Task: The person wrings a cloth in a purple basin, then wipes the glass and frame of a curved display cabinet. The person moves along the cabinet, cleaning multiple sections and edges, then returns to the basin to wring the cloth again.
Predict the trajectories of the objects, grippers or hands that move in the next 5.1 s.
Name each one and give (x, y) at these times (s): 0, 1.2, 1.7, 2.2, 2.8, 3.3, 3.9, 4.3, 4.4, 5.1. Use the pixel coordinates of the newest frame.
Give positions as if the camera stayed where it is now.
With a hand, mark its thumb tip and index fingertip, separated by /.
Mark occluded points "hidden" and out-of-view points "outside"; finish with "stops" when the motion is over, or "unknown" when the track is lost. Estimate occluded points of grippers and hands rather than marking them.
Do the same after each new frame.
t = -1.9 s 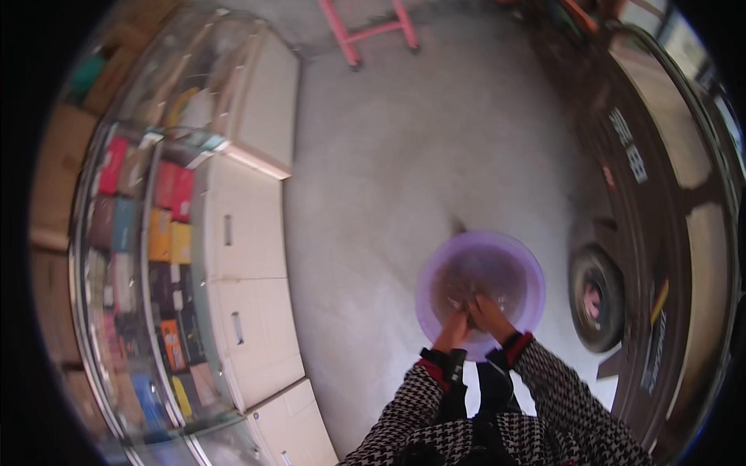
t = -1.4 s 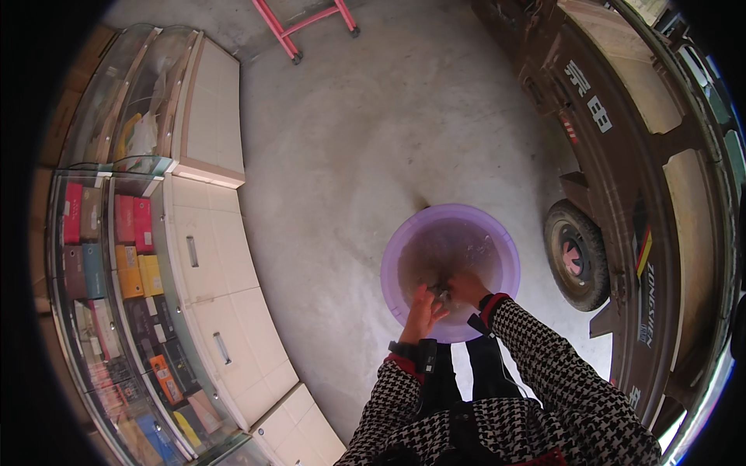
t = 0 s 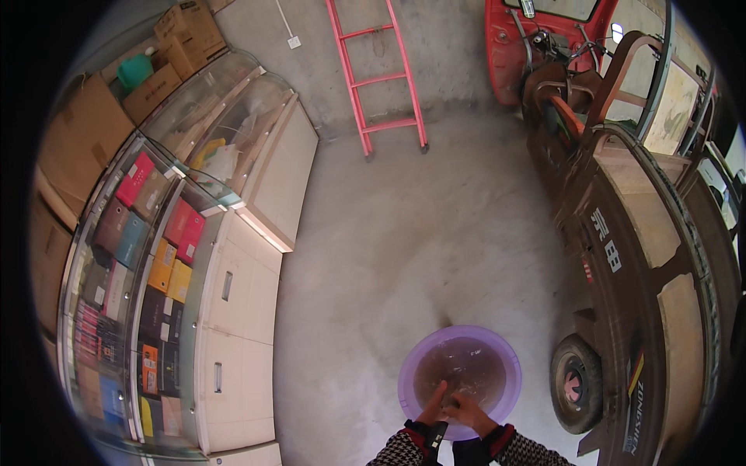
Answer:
grey-brown cleaning cloth: (450, 401) (447, 401) (458, 391) (446, 394) (454, 385) (451, 393) (455, 392) (459, 388) (452, 386) (461, 378)
left hand: (446, 389)/(455, 388) (444, 388)/(452, 386) (441, 397)/(438, 390) (446, 392)/(452, 388) (433, 394)/(434, 390) (441, 381)/(454, 384) (450, 372)/(463, 370) (444, 361)/(464, 362) (447, 362)/(467, 365) (465, 367)/(468, 366)
right hand: (445, 408)/(448, 403) (441, 407)/(442, 405) (468, 375)/(469, 372) (444, 405)/(447, 399) (470, 378)/(474, 373) (451, 406)/(447, 401) (465, 386)/(460, 384) (457, 395)/(459, 387) (444, 413)/(449, 400) (456, 388)/(448, 384)

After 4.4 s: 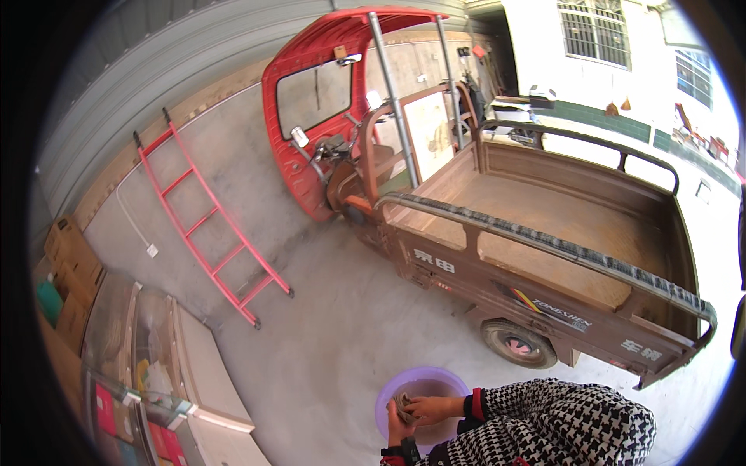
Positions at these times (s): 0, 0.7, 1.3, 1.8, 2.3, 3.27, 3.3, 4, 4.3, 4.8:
grey-brown cleaning cloth: (404, 409) (404, 401) (418, 408) (420, 396) (411, 395) (432, 402) (433, 401) (433, 407) (434, 403) (431, 394)
left hand: (392, 401)/(405, 394) (400, 394)/(406, 394) (411, 394)/(414, 392) (412, 382)/(406, 382) (386, 372)/(396, 362) (417, 370)/(413, 367) (416, 369)/(411, 364) (421, 382)/(423, 377) (419, 375)/(416, 371) (419, 370)/(427, 359)
right hand: (411, 422)/(408, 416) (402, 405)/(402, 410) (416, 418)/(418, 420) (416, 412)/(407, 398) (417, 390)/(407, 401) (421, 404)/(421, 404) (422, 400)/(422, 402) (420, 409)/(424, 409) (422, 403)/(423, 404) (436, 388)/(424, 399)

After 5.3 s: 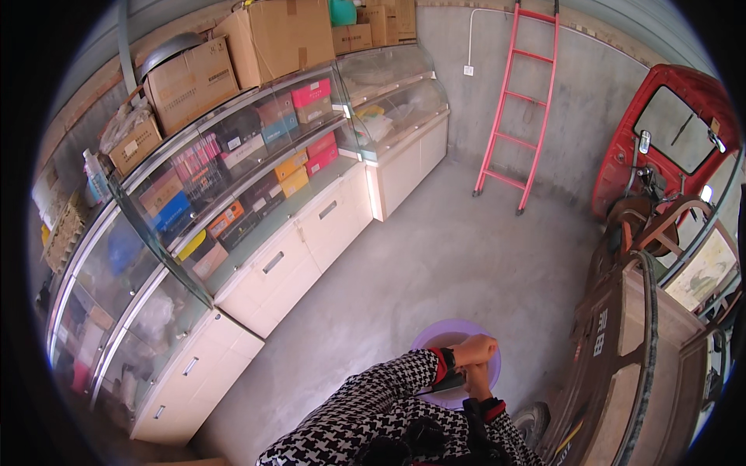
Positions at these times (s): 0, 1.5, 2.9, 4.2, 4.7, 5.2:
grey-brown cleaning cloth: (469, 368) (405, 251) (438, 126) (440, 88) (451, 92) (445, 84)
left hand: (493, 349)/(491, 351) (406, 246)/(411, 237) (436, 141)/(438, 143) (430, 85)/(431, 85) (442, 88)/(444, 88) (442, 84)/(443, 84)
right hand: (463, 359)/(463, 361) (414, 247)/(408, 250) (449, 105)/(446, 107) (473, 93)/(471, 93) (459, 87)/(453, 87) (449, 86)/(448, 82)

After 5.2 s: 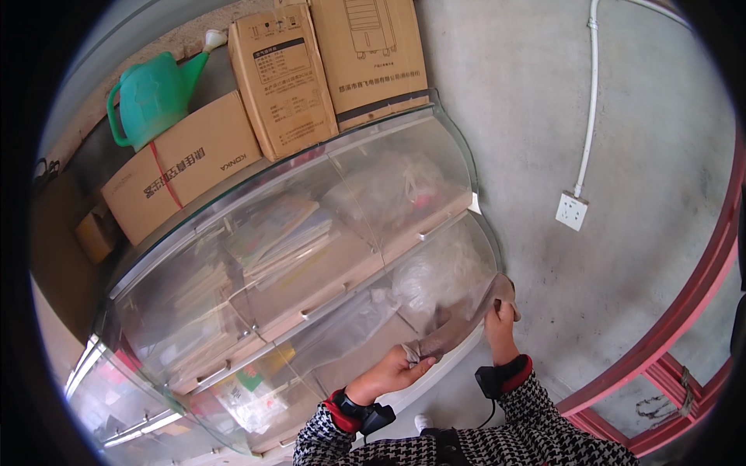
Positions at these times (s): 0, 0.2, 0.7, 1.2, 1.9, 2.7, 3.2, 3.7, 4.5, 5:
grey-brown cleaning cloth: (462, 324) (457, 294) (441, 214) (437, 129) (381, 132) (411, 128) (431, 123) (430, 114) (433, 121) (437, 150)
left hand: (432, 363)/(441, 355) (416, 331)/(423, 322) (412, 259)/(419, 247) (411, 247)/(416, 240) (373, 259)/(378, 254) (379, 212)/(382, 205) (400, 218)/(404, 210) (396, 226)/(400, 218) (393, 235)/(397, 229) (390, 233)/(394, 230)
right hand: (486, 302)/(490, 285) (472, 270)/(474, 254) (458, 199)/(465, 181) (436, 111)/(434, 102) (366, 131)/(364, 129) (411, 102)/(408, 94) (427, 96)/(429, 92) (428, 89)/(431, 86) (426, 102)/(421, 92) (434, 136)/(430, 128)

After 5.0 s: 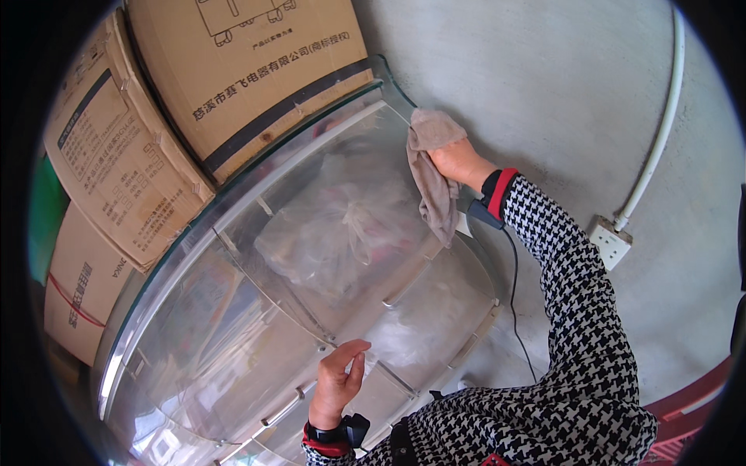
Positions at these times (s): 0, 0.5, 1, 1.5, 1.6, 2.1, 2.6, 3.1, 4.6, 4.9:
grey-brown cleaning cloth: (431, 165) (465, 247) (484, 223) (406, 138) (417, 149) (471, 249) (489, 286) (443, 171) (486, 284) (444, 172)
left hand: (361, 354)/(366, 347) (406, 366)/(410, 359) (413, 364)/(419, 357) (400, 369)/(404, 363) (404, 368)/(408, 362) (429, 357)/(435, 352) (429, 362)/(435, 356) (412, 374)/(417, 369) (396, 364)/(400, 356) (381, 372)/(385, 365)
right hand: (425, 142)/(417, 125) (468, 241)/(464, 233) (483, 195)/(483, 196) (390, 81)/(386, 92) (398, 92)/(391, 112) (464, 207)/(454, 213) (488, 271)/(488, 262) (436, 161)/(439, 143) (487, 273)/(484, 268) (443, 154)/(441, 140)

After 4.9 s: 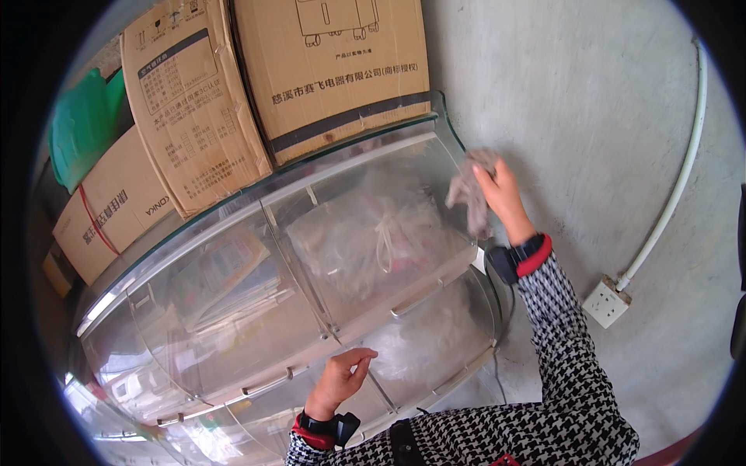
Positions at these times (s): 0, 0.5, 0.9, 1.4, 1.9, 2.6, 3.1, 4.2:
grey-brown cleaning cloth: (472, 189) (425, 151) (341, 189) (289, 213) (399, 354) (456, 287) (425, 224) (347, 227)
left hand: (368, 360)/(374, 355) (349, 370)/(353, 362) (330, 374)/(336, 367) (287, 392)/(292, 388) (304, 357)/(306, 350) (334, 304)/(322, 278) stops
right hand: (474, 172)/(475, 160) (417, 146)/(422, 133) (315, 198)/(311, 186) (265, 230)/(261, 221) (397, 360)/(397, 359) (465, 261)/(462, 260) (410, 218)/(419, 192) (354, 219)/(341, 202)

